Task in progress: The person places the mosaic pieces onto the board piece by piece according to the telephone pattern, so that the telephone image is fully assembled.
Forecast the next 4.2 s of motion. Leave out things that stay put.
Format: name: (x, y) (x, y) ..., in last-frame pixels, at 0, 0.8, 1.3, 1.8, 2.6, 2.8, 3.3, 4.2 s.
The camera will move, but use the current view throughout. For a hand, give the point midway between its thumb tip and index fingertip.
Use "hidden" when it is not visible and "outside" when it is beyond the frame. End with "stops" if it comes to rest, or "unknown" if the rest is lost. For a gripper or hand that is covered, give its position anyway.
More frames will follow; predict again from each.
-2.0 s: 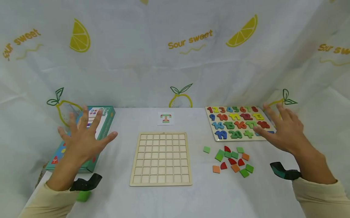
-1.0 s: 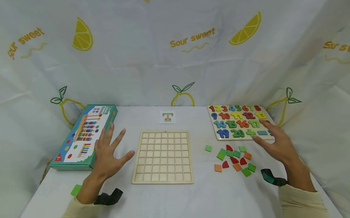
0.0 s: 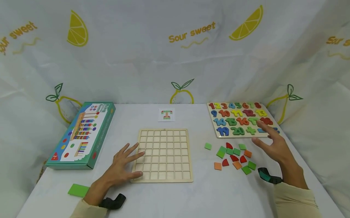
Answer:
light green square tile: (242, 147) (242, 147) (242, 147) (242, 146) (242, 146) (243, 144) (246, 136) (197, 133)
right hand: (260, 130) (255, 136) (248, 145) (245, 149) (246, 148) (247, 146) (248, 139) (200, 135)

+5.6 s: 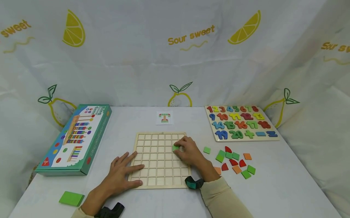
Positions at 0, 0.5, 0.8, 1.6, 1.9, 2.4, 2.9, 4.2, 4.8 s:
red quarter-circle tile: (228, 150) (228, 150) (228, 150) (228, 150) (228, 149) (230, 146) (233, 137) (175, 139) (175, 142)
right hand: (178, 150) (183, 142) (205, 135) (234, 144) (232, 146) (232, 147) (234, 138) (177, 141) (176, 143)

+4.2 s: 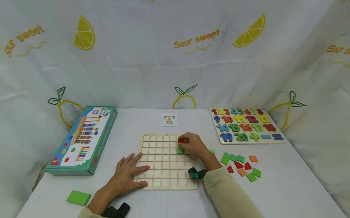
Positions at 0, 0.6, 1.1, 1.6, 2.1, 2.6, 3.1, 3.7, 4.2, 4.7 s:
green square tile: (241, 159) (241, 159) (241, 159) (241, 159) (241, 159) (241, 159) (240, 154) (238, 142) (210, 136) (184, 133)
right hand: (182, 142) (181, 144) (191, 136) (215, 131) (234, 139) (244, 151) (243, 156) (242, 144) (214, 138) (187, 134)

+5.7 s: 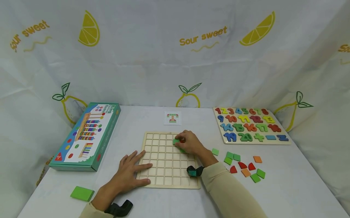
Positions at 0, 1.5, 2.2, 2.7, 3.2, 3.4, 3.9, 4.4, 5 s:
green square tile: (237, 157) (237, 157) (237, 157) (237, 157) (237, 157) (236, 156) (237, 155) (240, 148) (234, 140)
right hand: (179, 142) (215, 136) (239, 143) (242, 151) (240, 157) (240, 158) (241, 158) (244, 151) (238, 142)

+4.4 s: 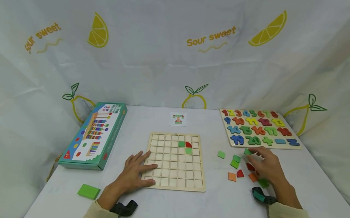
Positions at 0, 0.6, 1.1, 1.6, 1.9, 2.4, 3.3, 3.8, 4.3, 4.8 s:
green square tile: (248, 151) (242, 143) (215, 134) (190, 134) (182, 133) (176, 137) (174, 143) stops
right hand: (252, 154) (246, 146) (220, 137) (193, 135) (186, 135) (179, 139) (178, 143) (186, 135) (209, 136) (237, 142)

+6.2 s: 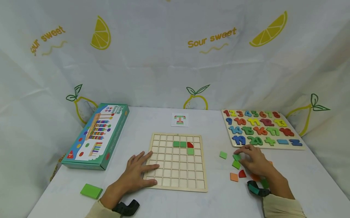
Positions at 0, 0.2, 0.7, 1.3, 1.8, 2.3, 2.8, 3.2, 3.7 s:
green square tile: (237, 157) (238, 155) (242, 145) (223, 135) (201, 131) (183, 131) (173, 137) (170, 141) (169, 143)
right hand: (242, 159) (243, 157) (246, 148) (228, 137) (206, 133) (187, 133) (177, 137) (174, 142) (172, 143)

